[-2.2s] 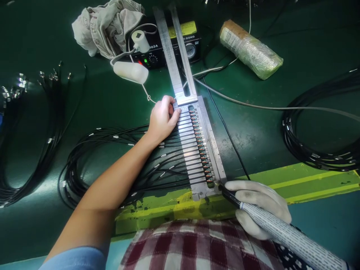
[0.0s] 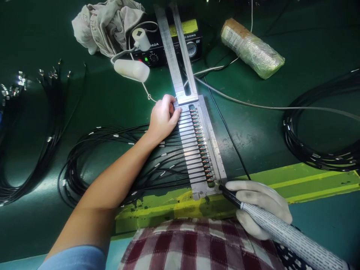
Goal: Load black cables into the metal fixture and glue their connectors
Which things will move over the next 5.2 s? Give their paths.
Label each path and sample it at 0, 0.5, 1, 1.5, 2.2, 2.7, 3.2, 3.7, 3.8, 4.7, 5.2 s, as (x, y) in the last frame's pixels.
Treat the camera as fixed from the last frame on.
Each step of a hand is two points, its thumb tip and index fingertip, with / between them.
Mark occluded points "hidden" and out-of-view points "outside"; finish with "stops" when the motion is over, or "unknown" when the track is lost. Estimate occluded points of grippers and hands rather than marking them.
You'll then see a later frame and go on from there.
glue dispenser pen: (278, 228) (279, 230) outside outside outside (314, 118) (326, 132) (317, 50) (315, 28) hidden hidden
tape-wrapped tube cover: (253, 49) (253, 49) (253, 49) (244, 53) (194, 130) (189, 137) (189, 149) (207, 138) (221, 132) (230, 82) (234, 60)
hinged metal fixture: (201, 146) (200, 147) (204, 155) (204, 157) (204, 157) (204, 157) (204, 157) (204, 157) (204, 157) (204, 122) (191, 142)
bundle of black cables: (108, 161) (108, 161) (108, 161) (108, 161) (108, 161) (108, 161) (108, 161) (108, 161) (108, 161) (109, 156) (117, 166)
left hand: (180, 110)/(177, 105) (180, 110)/(177, 105) (193, 104)/(190, 105) (288, 62)/(306, 50) (165, 137)/(165, 129) (154, 153)/(159, 140) (152, 164)/(159, 150) (173, 170)/(183, 154) (179, 175)/(187, 158) (160, 141)/(162, 138) (156, 140)/(157, 135)
right hand: (240, 206)/(238, 197) (241, 204)/(237, 197) outside outside outside/(355, 121) (291, 109)/(243, 104) (313, 142)/(235, 101) unknown

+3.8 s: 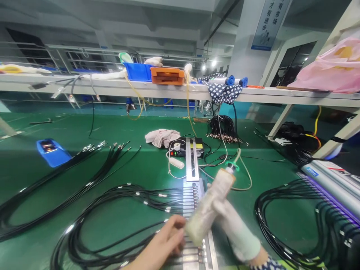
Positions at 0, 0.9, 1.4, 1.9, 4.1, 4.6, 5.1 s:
tape-wrapped tube cover: (210, 205) (216, 175) (218, 164) stops
hinged metal fixture: (197, 244) (199, 201) (190, 207) hidden (292, 173) (266, 162) (267, 163)
bundle of black cables: (112, 225) (115, 213) (115, 229) (113, 233) (239, 170) (231, 162) (231, 162)
silver UV curing lamp: (335, 189) (335, 189) (335, 189) (335, 189) (335, 189) (335, 189) (350, 189)
left hand: (182, 228)/(186, 222) (165, 208)/(167, 205) (163, 205)/(166, 201) (166, 246)/(172, 240) (223, 157)/(219, 156) (198, 191)/(196, 187) (197, 191)/(195, 188)
right hand: (214, 200)/(205, 196) (192, 141)/(195, 136) (195, 139)/(195, 139) unknown

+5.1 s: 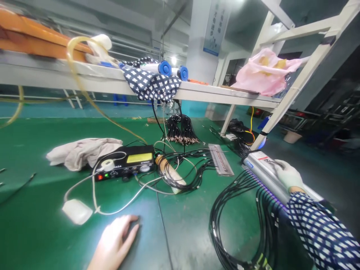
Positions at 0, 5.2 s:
silver UV curing lamp: (278, 180) (177, 209)
right hand: (276, 161)/(277, 161) (140, 217)/(140, 209)

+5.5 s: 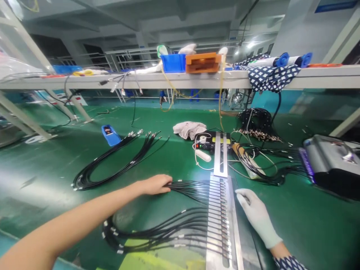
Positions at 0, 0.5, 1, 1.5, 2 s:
bundle of black cables: (155, 216) (167, 204) (155, 212) (154, 207) (153, 205)
left hand: (170, 191)/(169, 188) (182, 170)/(178, 176) (167, 201)/(166, 193) (172, 244)/(167, 238) (180, 216)/(166, 224)
right hand: (240, 195)/(236, 194) (235, 200)/(233, 184) (235, 199)/(231, 185) (235, 199)/(229, 187) (234, 199)/(229, 188)

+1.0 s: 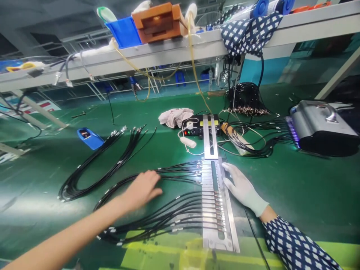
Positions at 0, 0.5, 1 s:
bundle of black cables: (149, 204) (145, 201) (142, 200)
left hand: (159, 192)/(159, 184) (168, 230)/(163, 225) (172, 204)/(160, 214)

